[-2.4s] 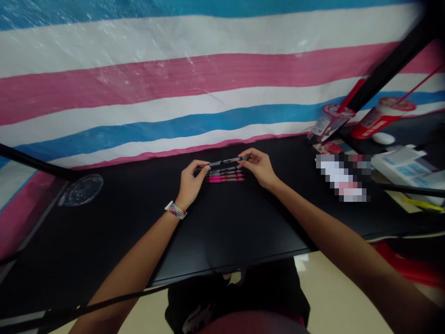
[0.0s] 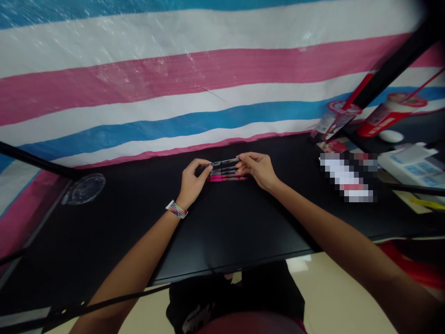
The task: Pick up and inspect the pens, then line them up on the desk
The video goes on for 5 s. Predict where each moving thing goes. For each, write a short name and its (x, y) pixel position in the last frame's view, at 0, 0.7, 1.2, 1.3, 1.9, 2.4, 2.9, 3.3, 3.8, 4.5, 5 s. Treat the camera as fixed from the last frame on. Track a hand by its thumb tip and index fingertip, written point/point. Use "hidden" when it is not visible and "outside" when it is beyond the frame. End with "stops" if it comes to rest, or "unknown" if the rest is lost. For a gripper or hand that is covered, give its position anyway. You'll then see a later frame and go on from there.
left hand: (211, 166)/(211, 166) (212, 166)/(213, 163) (212, 166)/(213, 165) (213, 167)/(214, 167) (214, 167)/(215, 168) (215, 165)/(215, 167) (213, 165)/(215, 163) (209, 163)/(212, 160) (209, 166)/(211, 164) (210, 166)/(213, 161) (214, 165)/(216, 158)
right hand: (239, 155)/(238, 158) (239, 155)/(238, 160) (247, 160)/(236, 156) (247, 160)/(239, 155) (250, 155)/(242, 153) (251, 154)/(241, 152) (245, 153)/(239, 152) (242, 160)/(237, 157) (242, 162)/(235, 163) (246, 158)/(238, 151) (240, 164)/(235, 150)

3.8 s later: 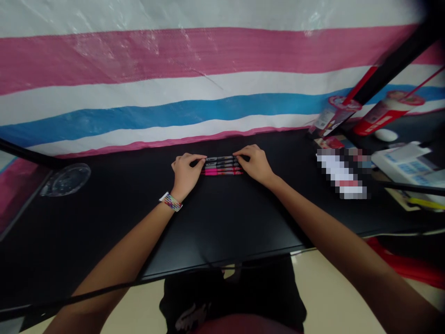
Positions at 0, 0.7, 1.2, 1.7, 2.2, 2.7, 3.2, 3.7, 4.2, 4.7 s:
pink pen: (222, 173) (222, 173) (222, 173) (222, 173) (218, 181) (222, 162) (218, 155) (220, 154) stops
left hand: (203, 159)/(206, 158) (205, 160)/(208, 154) (209, 158)/(212, 151) (205, 163)/(206, 153) (206, 164)/(207, 156) (216, 162)/(217, 162) (205, 155)/(206, 156) (208, 155)/(209, 159) (202, 151)/(206, 160) (201, 150)/(202, 163)
right hand: (238, 157)/(231, 157) (243, 152)/(234, 144) (236, 158)/(232, 144) (223, 173)/(223, 177) (221, 181)/(220, 182) (226, 163)/(224, 161) (233, 154)/(234, 152) (234, 154)/(236, 150) (236, 151)/(237, 148) (237, 150)/(239, 147)

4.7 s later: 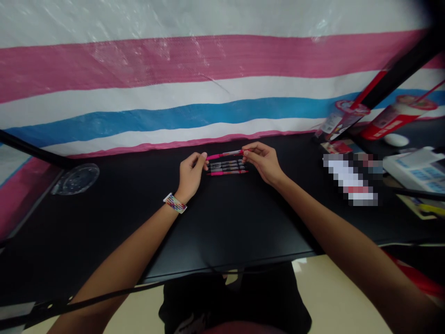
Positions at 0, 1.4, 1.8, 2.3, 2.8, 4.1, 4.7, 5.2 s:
pink pen: (225, 154) (232, 150) (234, 150) (231, 151) (228, 155) (231, 156) (234, 152) (234, 151)
left hand: (206, 152)/(207, 165) (207, 156)/(207, 154) (208, 156)/(207, 154) (208, 153)/(208, 160) (213, 159)/(210, 155) (212, 159)/(213, 157) stops
right hand: (243, 153)/(244, 150) (255, 147)/(256, 145) (256, 147)/(256, 145) (251, 149)/(252, 146) (243, 154)/(245, 152) (248, 150)/(237, 150) (250, 142)/(236, 143) (250, 143)/(236, 140)

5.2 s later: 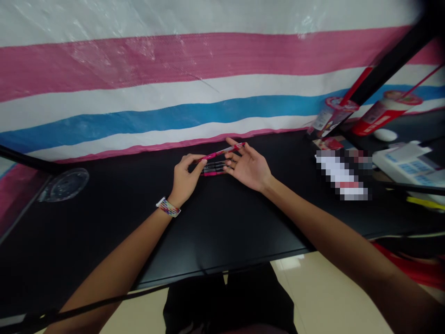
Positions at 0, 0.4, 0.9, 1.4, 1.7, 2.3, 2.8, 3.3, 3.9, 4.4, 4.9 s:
pink pen: (225, 151) (224, 151) (224, 152) (220, 153) (218, 156) (221, 156) (215, 161) stops
left hand: (206, 161)/(207, 159) (205, 161)/(207, 158) (206, 161)/(207, 158) (202, 157)/(205, 153) (201, 159)/(204, 156) (200, 162)/(205, 159) (197, 163)/(206, 160) (197, 163)/(205, 160) (197, 163)/(203, 162) (199, 162)/(203, 161) (211, 164)/(214, 165)
right hand: (242, 142)/(228, 140) (241, 144)/(227, 142) (243, 144)/(227, 143) (235, 154)/(230, 150) (235, 159)/(225, 156) (236, 160)/(224, 158) (235, 161)/(224, 159) (234, 160)/(225, 157) (224, 175)/(223, 176) (224, 177)/(222, 179) (226, 165)/(224, 162)

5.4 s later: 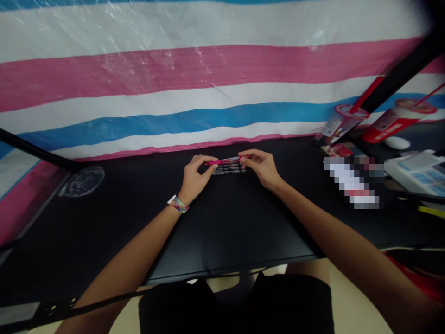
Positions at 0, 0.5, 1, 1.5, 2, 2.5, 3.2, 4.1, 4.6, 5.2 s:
left hand: (217, 164)/(218, 160) (215, 162)/(215, 163) (214, 161)/(213, 165) (206, 155)/(205, 175) (206, 157)/(208, 152) (207, 156)/(211, 159) (217, 163)/(206, 146) (216, 163)/(215, 161) stops
right hand: (239, 159)/(239, 155) (239, 160)/(239, 155) (241, 158)/(241, 154) (242, 157)/(243, 153) (250, 153)/(250, 149) (242, 158)/(243, 154) (239, 161)/(239, 157) (241, 161)/(241, 158) (248, 154)/(234, 151) (248, 151)/(236, 152)

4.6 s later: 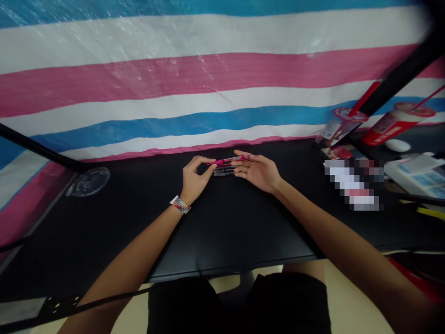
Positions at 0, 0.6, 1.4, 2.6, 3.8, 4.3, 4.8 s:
left hand: (216, 164)/(215, 162) (216, 164)/(215, 161) (217, 165)/(217, 163) (211, 162)/(213, 161) (209, 163)/(214, 162) (210, 160)/(213, 156) (212, 156)/(212, 147)
right hand: (248, 156)/(235, 153) (248, 153)/(237, 154) (253, 148)/(240, 150) (245, 158)/(240, 158) (248, 162)/(237, 161) (251, 162)/(238, 155) (243, 158)/(240, 148)

